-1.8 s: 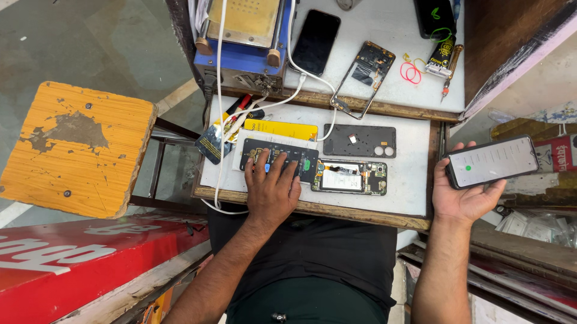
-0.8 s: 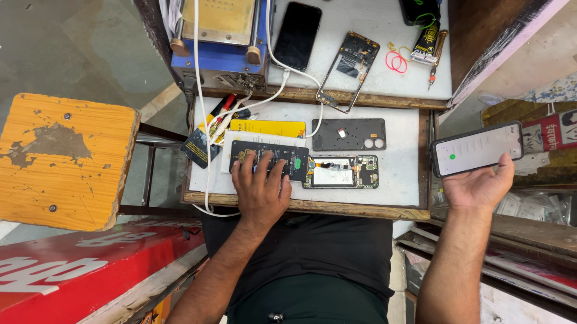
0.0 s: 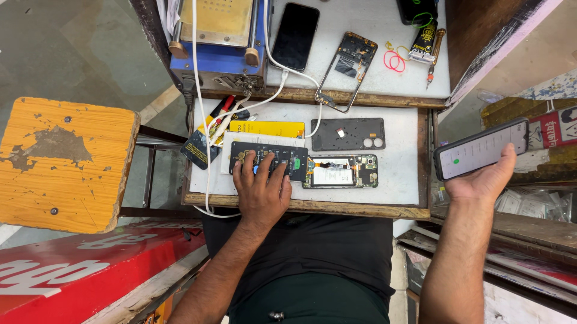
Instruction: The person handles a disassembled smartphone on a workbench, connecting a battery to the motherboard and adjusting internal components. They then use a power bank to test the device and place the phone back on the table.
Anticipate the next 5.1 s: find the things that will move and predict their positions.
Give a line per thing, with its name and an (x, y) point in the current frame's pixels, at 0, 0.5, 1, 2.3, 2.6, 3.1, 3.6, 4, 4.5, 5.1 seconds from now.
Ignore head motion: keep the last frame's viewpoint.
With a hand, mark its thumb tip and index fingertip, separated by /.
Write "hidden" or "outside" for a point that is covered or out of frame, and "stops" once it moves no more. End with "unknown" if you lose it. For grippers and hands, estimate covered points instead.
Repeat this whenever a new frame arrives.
black-cased smartphone: (481, 150) (468, 144) (414, 60) (357, 7) stops
left hand: (287, 178)/(282, 164) (286, 179)/(282, 166) (289, 176)/(285, 164) (273, 178)/(270, 156) (282, 179)/(275, 159) (279, 180)/(270, 152) (278, 180)/(271, 164) (284, 180)/(275, 156) stops
right hand: (517, 141)/(492, 115) (497, 155)/(476, 123) (447, 39)/(410, 26) (289, 190)/(280, 161) (293, 187)/(283, 163) (289, 189)/(281, 167) (291, 187)/(281, 165) (296, 183)/(283, 162) (296, 183)/(287, 162) (300, 183)/(290, 163)

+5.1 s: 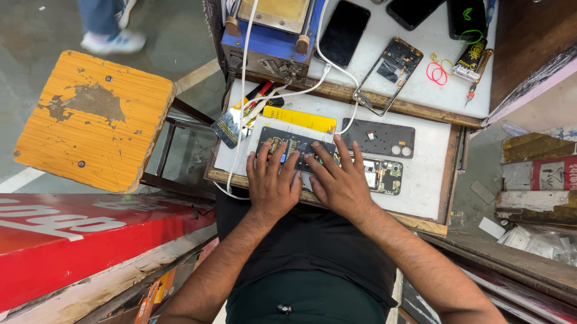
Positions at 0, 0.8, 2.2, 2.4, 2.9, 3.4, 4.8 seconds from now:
white charging cable: (243, 96) (243, 96) (243, 96) (243, 96) (243, 96) (243, 96) (254, 100)
left hand: (299, 172)/(297, 152) (297, 172)/(294, 154) (289, 186)/(294, 180) (289, 185)/(292, 176) (307, 223)/(313, 218) (287, 180)/(280, 168) (292, 187)/(293, 182)
right hand: (314, 178)/(309, 157) (320, 171)/(323, 151) (387, 191)/(384, 176) (390, 190)/(387, 174) (387, 187)/(389, 169) (390, 185)/(395, 166) (352, 201)/(347, 160)

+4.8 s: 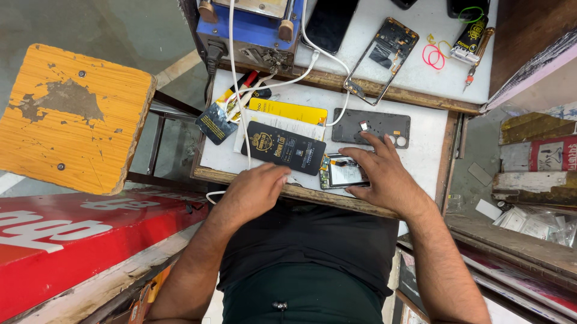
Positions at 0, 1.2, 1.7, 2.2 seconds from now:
white charging cable: (237, 95) (236, 87) (232, 86) (217, 88)
left hand: (285, 180)/(286, 175) (293, 185)/(290, 175) (290, 185)/(286, 174) (248, 185)/(245, 176)
right hand: (348, 192)/(341, 151) (383, 177)/(381, 164) stops

